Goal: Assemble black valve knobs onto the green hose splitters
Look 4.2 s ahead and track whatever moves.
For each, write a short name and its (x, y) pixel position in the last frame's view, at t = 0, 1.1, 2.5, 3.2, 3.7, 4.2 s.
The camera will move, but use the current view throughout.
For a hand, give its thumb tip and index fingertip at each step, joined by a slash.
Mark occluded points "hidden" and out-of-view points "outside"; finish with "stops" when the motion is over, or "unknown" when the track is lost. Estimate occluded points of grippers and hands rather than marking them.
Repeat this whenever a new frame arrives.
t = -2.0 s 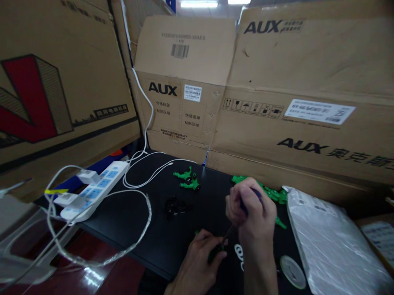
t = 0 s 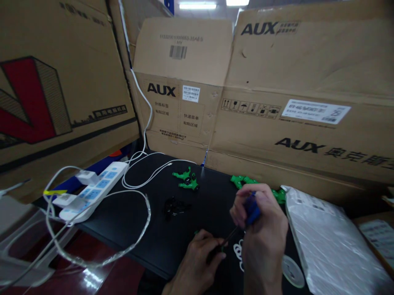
blue-handled screwdriver: (249, 213) (254, 223) (262, 211) outside (337, 290) (336, 291)
green Y hose splitter: (215, 252) (216, 252) (207, 254) (218, 253) (214, 254) (214, 253)
left hand: (221, 255)/(230, 245) (222, 257)/(230, 245) (213, 250)/(220, 250) (226, 260)/(228, 243) (211, 266)/(219, 243) (208, 260)/(218, 245)
right hand: (256, 188)/(241, 197) (263, 229)/(264, 255) (268, 192)/(260, 202) outside outside outside

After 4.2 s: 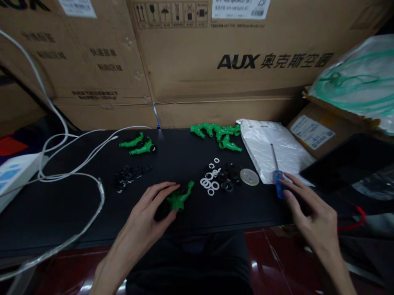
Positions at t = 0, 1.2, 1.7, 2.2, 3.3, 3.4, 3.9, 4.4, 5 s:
green Y hose splitter: (179, 198) (176, 199) (176, 199) (176, 199) (190, 179) (194, 174) (174, 182) (180, 183) (183, 166)
left hand: (173, 208)/(179, 189) (208, 169)/(207, 166) (210, 169)/(206, 167) (207, 165)/(206, 167) (195, 148)/(196, 148) (195, 148)/(195, 149) (191, 149)/(191, 150) (194, 157)/(194, 157) (188, 148)/(187, 148)

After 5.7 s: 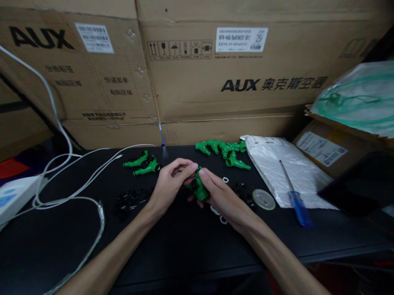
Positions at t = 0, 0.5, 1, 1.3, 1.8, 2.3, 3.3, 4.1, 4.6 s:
green Y hose splitter: (198, 186) (202, 188) (203, 190) (204, 189) (204, 190) (207, 178) (192, 242) (199, 205) (186, 182)
small black O-ring: (199, 169) (199, 170) (201, 173) (203, 174) (200, 182) hidden hidden hidden hidden
left hand: (198, 166)/(195, 169) (198, 165)/(199, 178) (205, 170)/(211, 172) (202, 171)/(212, 168) (202, 174)/(209, 172) (196, 164)/(202, 164) (215, 197)/(215, 192) (201, 166)/(200, 167) (192, 158)/(191, 161)
right hand: (198, 170)/(188, 180) (200, 168)/(185, 174) (204, 169)/(193, 187) (205, 171)/(192, 184) (201, 173)/(194, 191) (224, 162)/(214, 166) (187, 275)/(178, 239) (195, 203)/(187, 203) (180, 175)/(176, 176)

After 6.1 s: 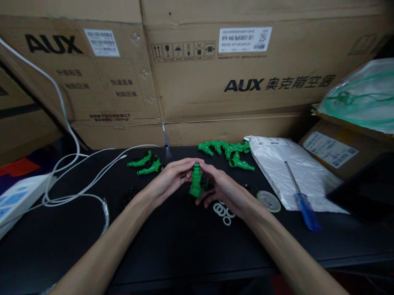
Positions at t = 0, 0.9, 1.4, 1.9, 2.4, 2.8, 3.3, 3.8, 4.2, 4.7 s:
green Y hose splitter: (196, 181) (193, 175) (195, 165) (196, 164) (196, 174) (190, 170) (198, 178) (202, 177) (202, 177) (205, 175)
left hand: (198, 163)/(203, 162) (193, 156)/(198, 159) (182, 151)/(184, 149) (182, 148)/(189, 153) (200, 161)/(204, 172) (190, 159)/(197, 162) (199, 166)/(205, 173) (206, 166)/(204, 170) (206, 167)/(205, 170) (212, 170)/(203, 158)
right hand: (200, 163)/(191, 176) (197, 161)/(186, 172) (190, 178)/(201, 150) (194, 178)/(208, 150) (200, 170)/(200, 155) (231, 229)/(223, 219) (241, 232)/(231, 230) (247, 227)/(233, 223) (224, 215)/(216, 209) (228, 213)/(217, 208)

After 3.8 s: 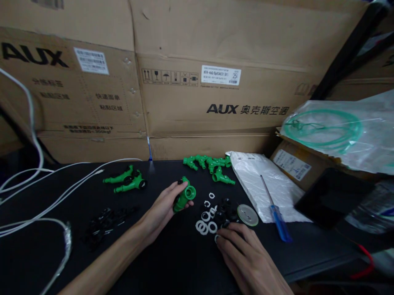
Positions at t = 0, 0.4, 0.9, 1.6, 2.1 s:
white washer: (201, 226) (201, 226) (202, 227) (196, 195) (193, 197)
left hand: (189, 183)/(188, 187) (190, 184)/(189, 187) (195, 188)/(187, 175) (198, 196)/(201, 194) (195, 194)/(186, 171)
right hand: (228, 246)/(215, 243) (207, 235)/(199, 229) (210, 232)/(199, 228) (195, 199)/(195, 194) (197, 197)/(195, 193)

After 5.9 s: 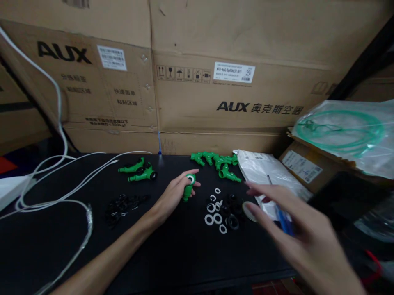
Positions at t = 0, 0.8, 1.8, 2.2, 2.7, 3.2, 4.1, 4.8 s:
black threaded collar: hidden (209, 188) (195, 179) (194, 183) (196, 184) (197, 184) (198, 183) (198, 181)
left hand: (192, 179)/(198, 171) (192, 178)/(200, 176) (192, 177)/(185, 167) (192, 175)/(191, 180) (192, 179)/(187, 171) (193, 180)/(188, 169) (192, 178)/(190, 170) (194, 177)/(189, 166)

